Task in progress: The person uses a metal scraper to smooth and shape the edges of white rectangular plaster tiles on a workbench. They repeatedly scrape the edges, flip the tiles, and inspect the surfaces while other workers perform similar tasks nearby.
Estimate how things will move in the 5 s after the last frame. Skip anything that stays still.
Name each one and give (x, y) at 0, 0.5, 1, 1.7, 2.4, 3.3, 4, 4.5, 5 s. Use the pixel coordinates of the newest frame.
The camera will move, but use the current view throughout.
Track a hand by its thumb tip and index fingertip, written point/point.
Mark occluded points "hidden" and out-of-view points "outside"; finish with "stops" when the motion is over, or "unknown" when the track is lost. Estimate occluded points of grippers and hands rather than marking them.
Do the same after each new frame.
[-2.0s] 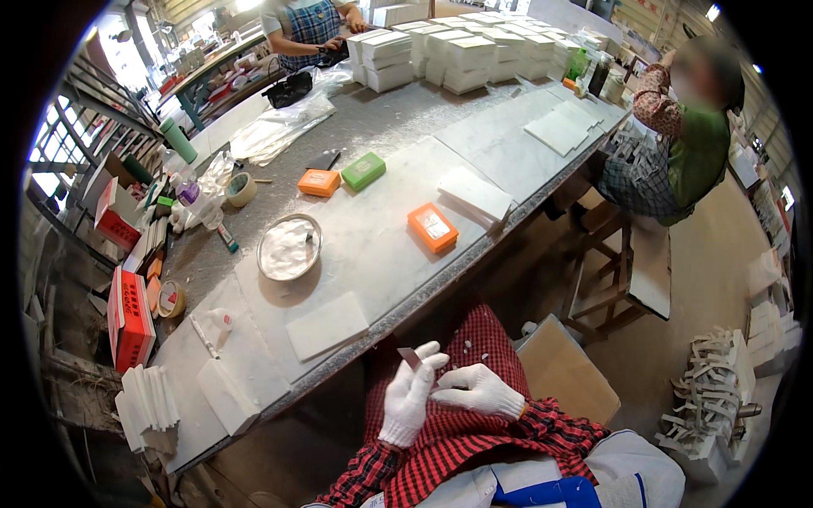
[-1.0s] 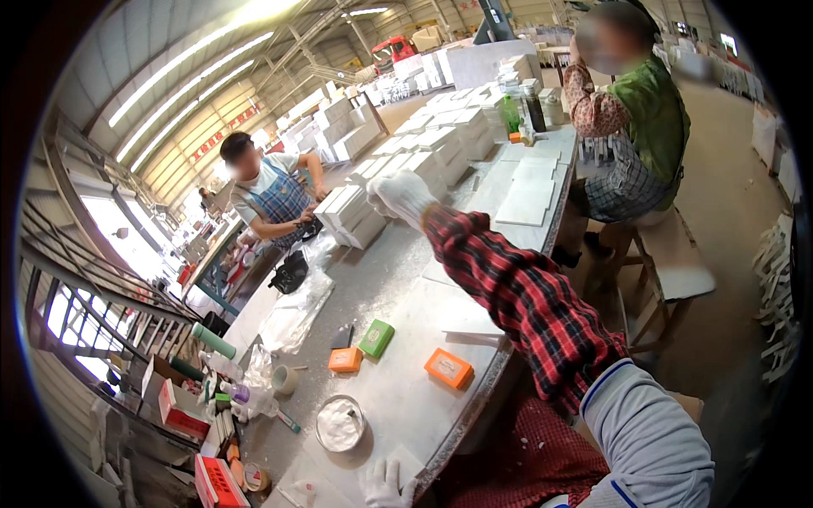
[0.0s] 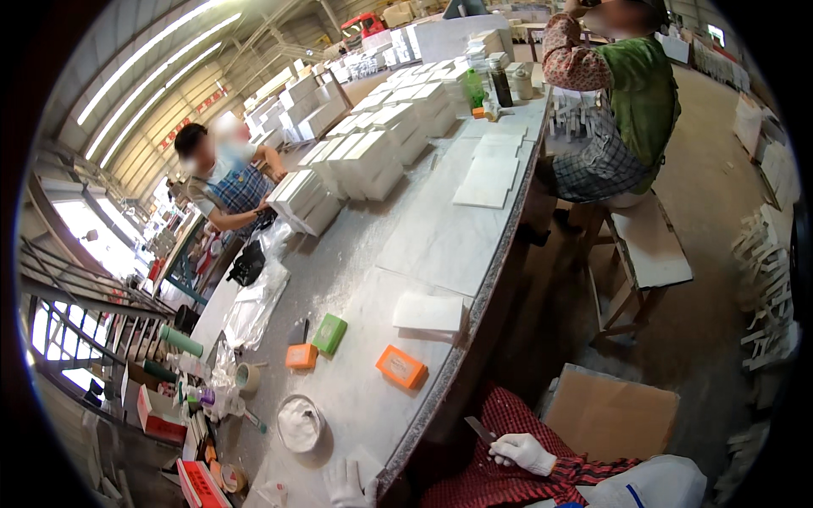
metal scraper: (483, 433) (476, 429) (458, 401) (308, 441) stops
white rectangular tile: (354, 472) (354, 472) (354, 472) (354, 472) (359, 476) (422, 466) (387, 453) (400, 454) (404, 455)
left hand: (375, 479)/(352, 458) (421, 454)/(386, 435) (407, 484)/(373, 469) outside/(411, 506) (434, 494)/(433, 477) (382, 465)/(418, 429) (338, 473)/(356, 428) (351, 474)/(373, 431) (355, 472)/(379, 432)
right hand: (493, 441)/(491, 451) (487, 440)/(485, 449) (478, 411)/(483, 424) (316, 428)/(329, 436) (382, 481)/(359, 471) (412, 493)/(395, 456) (459, 484)/(451, 452) (461, 482)/(455, 450) (447, 492)/(451, 436)

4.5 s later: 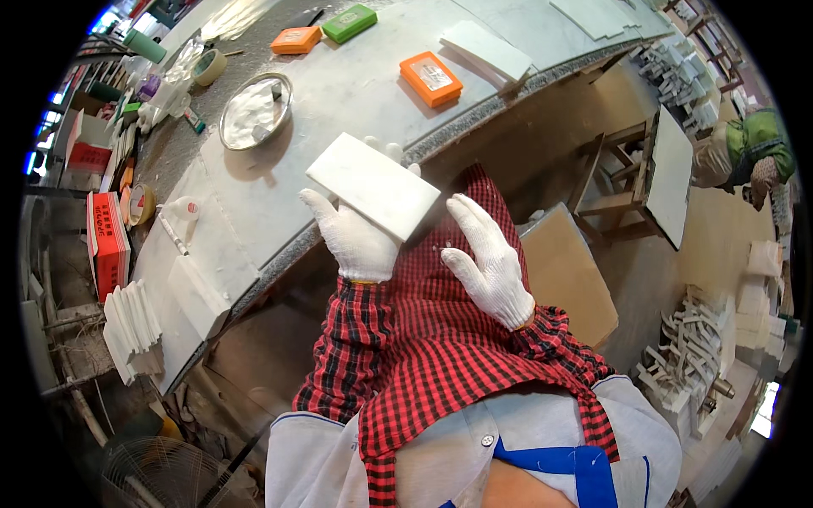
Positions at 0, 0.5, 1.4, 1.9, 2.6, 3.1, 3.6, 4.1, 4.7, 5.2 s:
white rectangular tile: (373, 185) (385, 185) (382, 214) (361, 212) (345, 208) (352, 191) (510, 72) (479, 45) stops
left hand: (298, 193)/(354, 140) (308, 187)/(362, 144) (360, 204)/(368, 185) (349, 216)/(351, 194) (342, 218)/(343, 195) (276, 206)/(319, 165) (289, 208)/(277, 188) (294, 210)/(283, 190) stops
right hand: (444, 253)/(457, 205) (422, 259)/(451, 188) (402, 150)/(400, 125) (393, 190)/(382, 174) (376, 185)/(367, 170) (371, 245)/(370, 175) (510, 120)/(529, 71) (486, 73)/(492, 32) (491, 76)/(501, 37) (489, 78)/(494, 42)

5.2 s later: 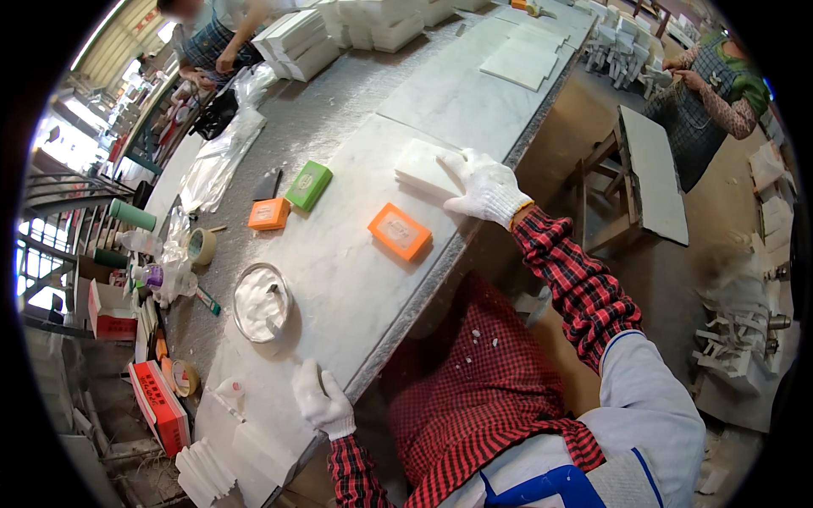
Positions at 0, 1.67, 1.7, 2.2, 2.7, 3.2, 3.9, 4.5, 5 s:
white rectangular tile: (263, 453) (254, 452) (252, 452) (371, 367) (398, 389) (392, 381) (375, 360) (341, 367) (342, 366)
left hand: (325, 375)/(313, 363) (280, 446)/(239, 463) (280, 447)/(239, 464) (405, 391)/(322, 386) (311, 377)/(332, 349) (329, 385)/(335, 362) (324, 372)/(333, 349) (280, 392)/(315, 358) (305, 387)/(321, 361)
right hand: (454, 199)/(446, 157) (438, 370)/(425, 353) (438, 372)/(425, 355) (384, 370)/(375, 350) (399, 361)/(392, 365) (414, 360)/(408, 356) (405, 320)/(400, 331) (368, 333)/(368, 328) (365, 329)/(362, 324)

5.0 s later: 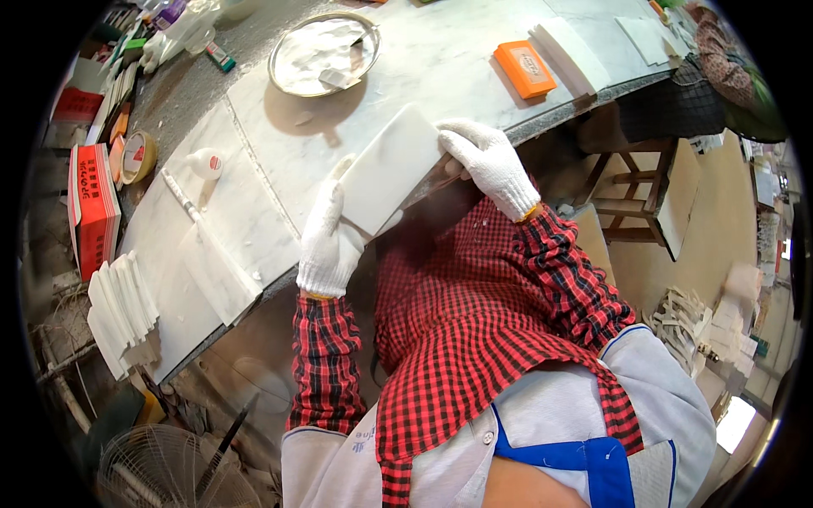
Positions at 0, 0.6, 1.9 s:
white rectangular tile: (389, 170) (385, 191) (368, 185)
left hand: (327, 181)/(352, 160) (368, 235)/(354, 188) (364, 179)/(334, 135)
right hand: (445, 136)/(433, 133) (438, 146)/(421, 134) (416, 90)/(411, 75)

